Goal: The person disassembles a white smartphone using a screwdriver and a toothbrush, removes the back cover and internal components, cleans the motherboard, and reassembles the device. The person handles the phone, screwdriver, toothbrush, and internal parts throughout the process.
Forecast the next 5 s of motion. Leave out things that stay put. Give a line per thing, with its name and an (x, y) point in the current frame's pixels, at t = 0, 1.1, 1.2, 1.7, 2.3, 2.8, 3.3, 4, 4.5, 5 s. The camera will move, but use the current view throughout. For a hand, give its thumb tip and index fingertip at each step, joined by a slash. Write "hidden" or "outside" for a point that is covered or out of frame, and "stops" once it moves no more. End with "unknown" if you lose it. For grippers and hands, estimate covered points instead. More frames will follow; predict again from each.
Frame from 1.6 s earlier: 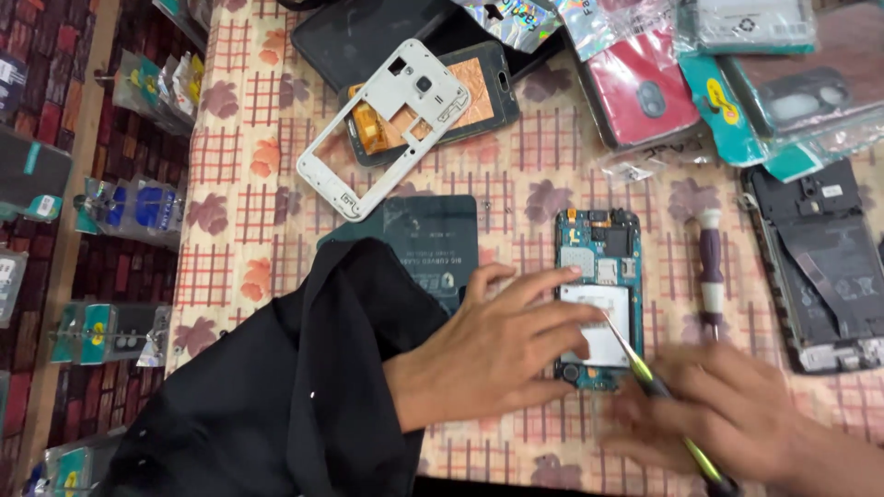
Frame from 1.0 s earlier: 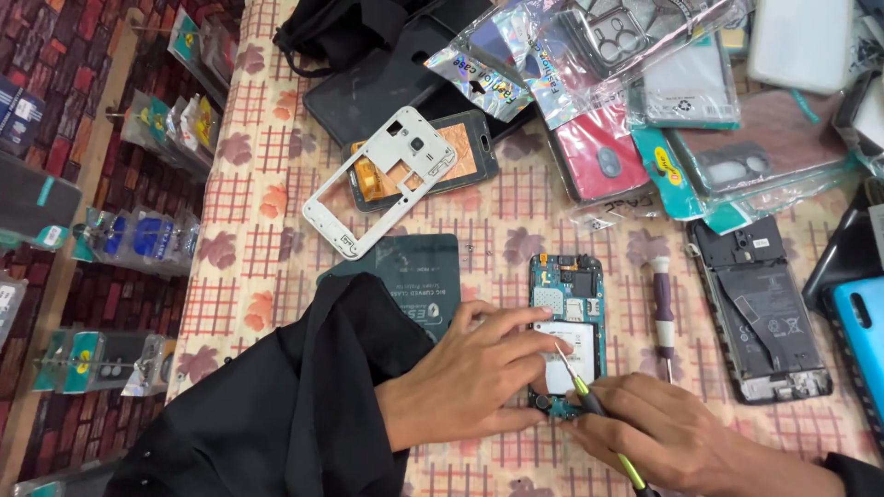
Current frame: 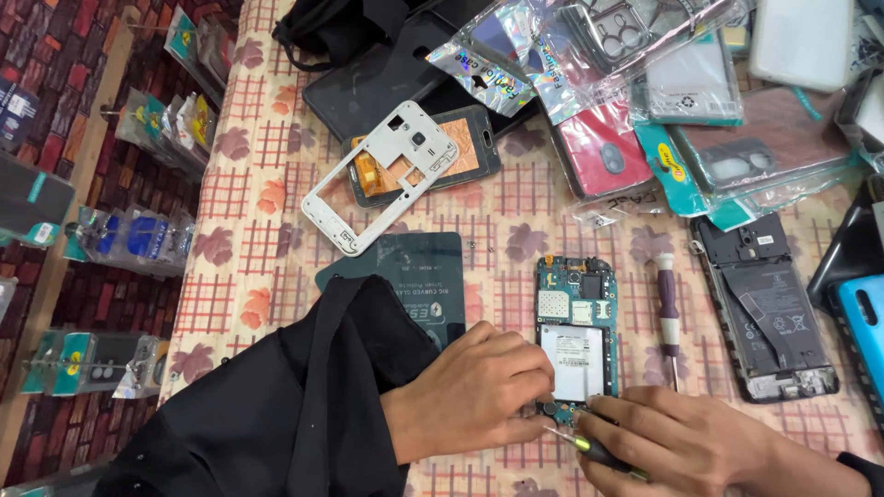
black smartphone chassis with white label: (576, 340) (613, 346) (612, 347) (601, 347) (585, 341) (574, 338) (576, 337) (590, 335) (586, 341) (584, 350)
blue motherboard: (580, 302) (770, 241) stops
green and black screwdriver: (605, 457) (780, 305) (779, 298) (685, 334) stops
yellow and pink toothbrush: hidden outside outside outside (816, 278) (658, 288) (673, 288) (723, 288) (729, 312) (721, 317)
left hand: (547, 438)/(537, 403) (548, 436)/(541, 399) (547, 436)/(541, 399) (545, 438)/(544, 397) (545, 429)/(541, 388) (544, 425)/(537, 386) (543, 424)/(540, 386) (545, 422)/(533, 392) (541, 424)/(530, 386) (538, 424)/(534, 382)
right hand: (607, 447)/(594, 444) (771, 313)/(732, 289) (808, 305)/(737, 273) (836, 285)/(796, 244) (806, 309)/(775, 268) (726, 336)/(697, 296) (742, 323)/(713, 304) (792, 322)/(773, 328) (765, 376)/(734, 375) (785, 336)/(750, 330)

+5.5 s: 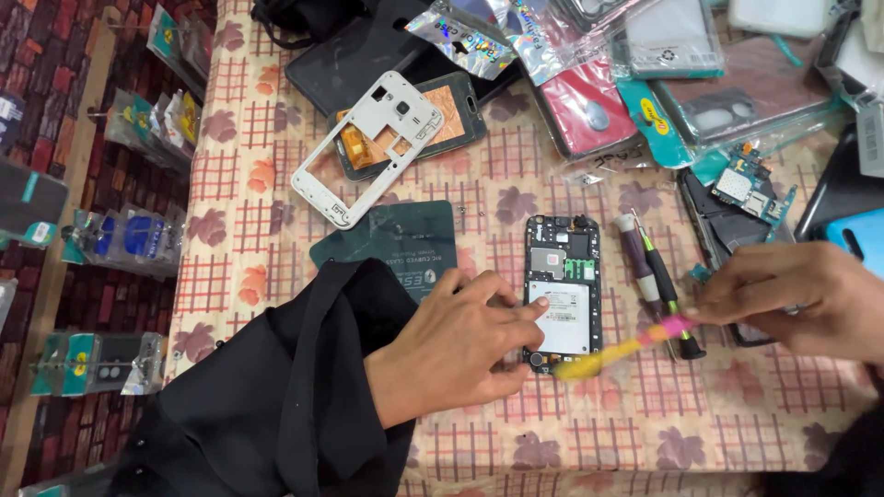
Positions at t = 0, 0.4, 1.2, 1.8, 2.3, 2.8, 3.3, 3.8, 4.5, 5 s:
black smartphone chassis with white label: (564, 295) (561, 296) (566, 290) (571, 291) (571, 291) (571, 291) (571, 291) (553, 321) (560, 315) (580, 303)
white phone midframe: (367, 149) (367, 149) (367, 149) (381, 145) (498, 195) (546, 275) (576, 309) (554, 320) (566, 316) (710, 237)
green and black screwdriver: (664, 286) (664, 286) (664, 286) (664, 286) (664, 286) (664, 286) (699, 281) (702, 249) stops
yellow and pink toothbrush: (663, 333) (645, 332) (777, 169) (814, 121) (808, 134) (800, 145) stops
purple and white screwdriver: (646, 280) (646, 280) (646, 280) (646, 280) (646, 280) (646, 280) (670, 247) (677, 208) stops
left hand: (523, 378)/(528, 346) (518, 377)/(529, 349) (537, 360)/(529, 331) (336, 158)/(322, 149) (452, 237)/(450, 213) (505, 316)/(492, 295) (542, 390)/(523, 286) (535, 364)/(525, 321) (520, 345)/(509, 271) (532, 362)/(543, 285)
right hand: (740, 320)/(702, 317) (728, 325)/(685, 322) (806, 213)/(805, 191) (811, 177)/(815, 166) (798, 191)/(805, 186) (691, 267)/(693, 258) (646, 278)/(654, 250) (579, 316)/(598, 269) (589, 327)/(604, 250) (676, 252)/(694, 217)

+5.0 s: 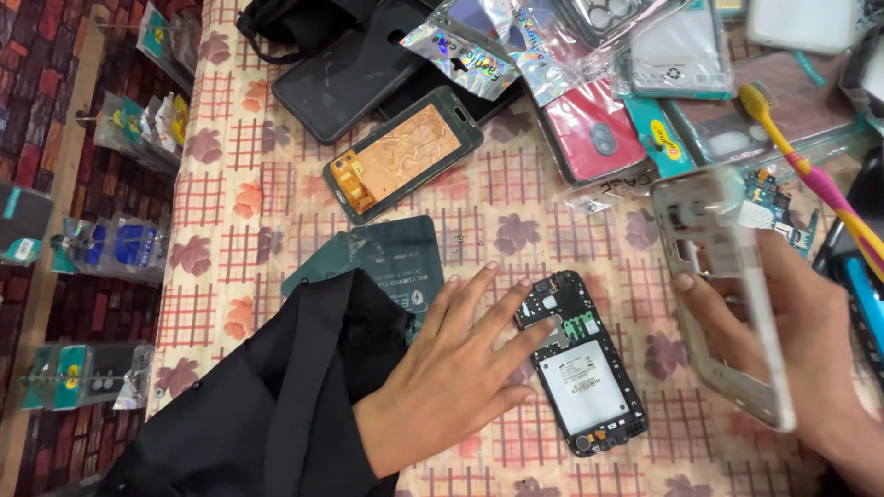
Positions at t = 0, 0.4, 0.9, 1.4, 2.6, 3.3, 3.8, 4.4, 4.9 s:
black smartphone chassis with white label: (580, 363) (578, 371) (576, 368) (553, 373) (548, 380) (536, 372) (530, 359) (516, 359) (518, 364)
blue motherboard: (773, 217) (773, 217) (763, 237) (766, 248) (547, 339) (537, 330) (535, 321) (523, 322) (527, 327)
white phone midframe: (722, 295) (638, 289) stops
left hand: (531, 395)/(542, 316) (534, 405)/(518, 331) (548, 483)/(534, 317) (530, 469)/(519, 321) (524, 376)/(517, 303) (512, 364)/(507, 310) (528, 378)/(508, 305) (532, 404)/(507, 305) (533, 472)/(521, 318)
right hand: (682, 283)/(701, 245) (675, 291)/(675, 261) (729, 269)/(810, 189) (790, 248)/(827, 197) (595, 401)/(591, 339) (593, 471)/(567, 417) (579, 476)/(549, 419) (604, 480)/(567, 442) (611, 485)/(564, 446)

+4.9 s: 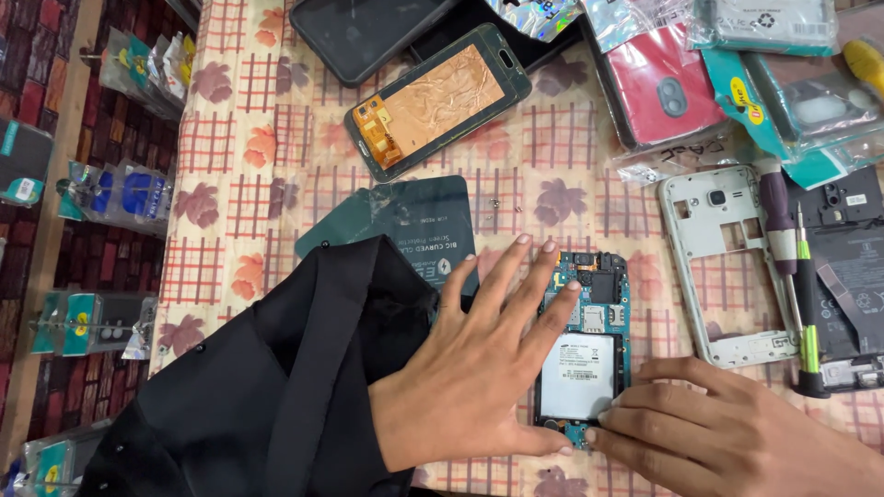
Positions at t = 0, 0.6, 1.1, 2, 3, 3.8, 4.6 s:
left hand: (563, 456)/(563, 292) (564, 431)/(569, 290) (578, 459)/(600, 335) (581, 424)/(601, 343) (576, 440)/(598, 340) (574, 437)/(599, 337) (573, 447)/(602, 339)
right hand: (650, 480)/(600, 433) (651, 479)/(617, 442) (655, 469)/(642, 444) (666, 483)/(610, 435) (661, 476)/(615, 433) (658, 473)/(615, 432) (650, 480)/(621, 443)

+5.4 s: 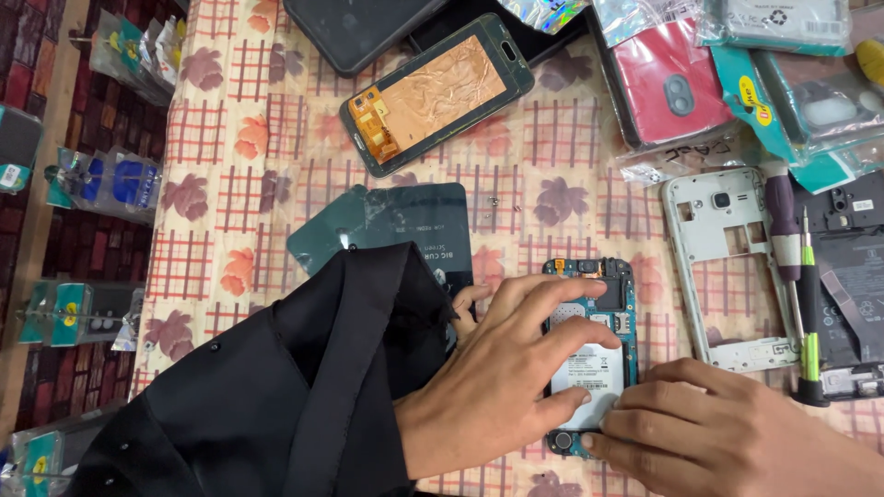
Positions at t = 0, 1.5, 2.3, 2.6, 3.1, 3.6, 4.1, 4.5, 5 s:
black smartphone chassis with white label: (590, 355) (592, 360) (612, 412) (614, 385) (591, 346) (580, 327) (594, 330) (601, 309) (594, 325)
blue motherboard: (597, 308) (596, 310) (616, 365) (623, 350) (589, 305) (572, 282) hidden hidden hidden
white phone midframe: (731, 269) (731, 269) (731, 269) (731, 269) (735, 274) (743, 278) (607, 324) (614, 318) (600, 332)
left hand: (581, 402)/(604, 353) (555, 305)/(556, 264) (587, 379)/(568, 304) (587, 344)/(563, 352) (566, 301)/(572, 291) (559, 311)/(560, 261) (573, 323)/(571, 263) (567, 312)/(568, 249) (562, 305)/(575, 272)
right hand: (652, 484)/(597, 438) (632, 403)/(630, 360) (635, 400)/(651, 311) (665, 368)/(670, 284) (677, 335)/(691, 239) (701, 357)/(735, 284) (594, 425)/(611, 404) (670, 339)/(654, 264) (662, 346)/(639, 312)

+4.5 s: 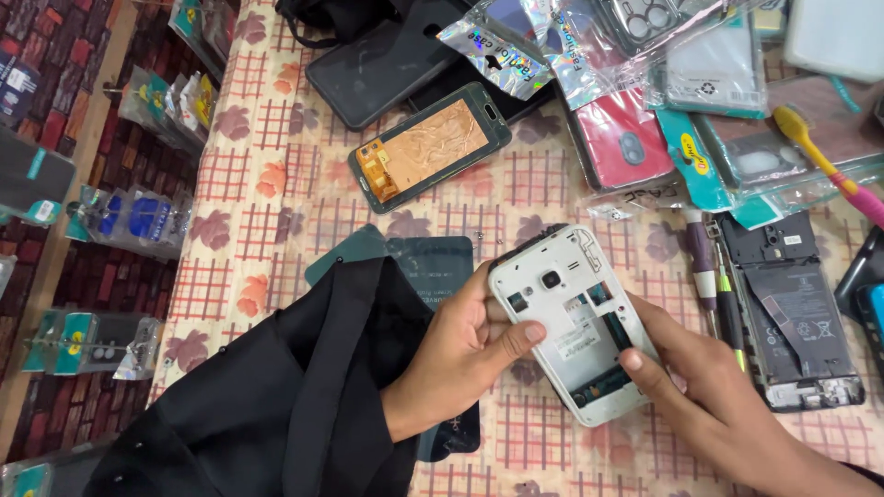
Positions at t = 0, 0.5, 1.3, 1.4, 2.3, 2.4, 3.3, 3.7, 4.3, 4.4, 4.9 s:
black smartphone chassis with white label: (569, 327) (565, 343) (577, 374) (575, 368) (607, 301) (626, 330) (570, 374) (576, 380) (538, 406) (542, 394) (556, 361)
white phone midframe: (575, 326) (565, 341) (576, 368) (572, 361) (612, 284) (638, 313) (569, 361) (576, 368) (532, 395) (534, 385) (548, 350)
left hand: (539, 326)/(540, 275) (535, 320)/(546, 295) (551, 355)/(559, 326) (548, 349)/(554, 319) (562, 379)/(562, 361) (560, 398)/(556, 377) (532, 354)/(533, 345) (538, 355)/(547, 343) (536, 351)/(541, 347) (530, 333)/(540, 325) (506, 304)/(504, 311)
right hand: (627, 353)/(613, 291) (625, 364)/(605, 335) (623, 379)/(605, 365) (612, 388)/(600, 368) (612, 395)/(604, 343) (611, 404)/(604, 369) (594, 430)/(583, 392) (587, 442)/(581, 404) (578, 466)/(558, 414) (579, 456)/(562, 413) (595, 422)/(580, 384)

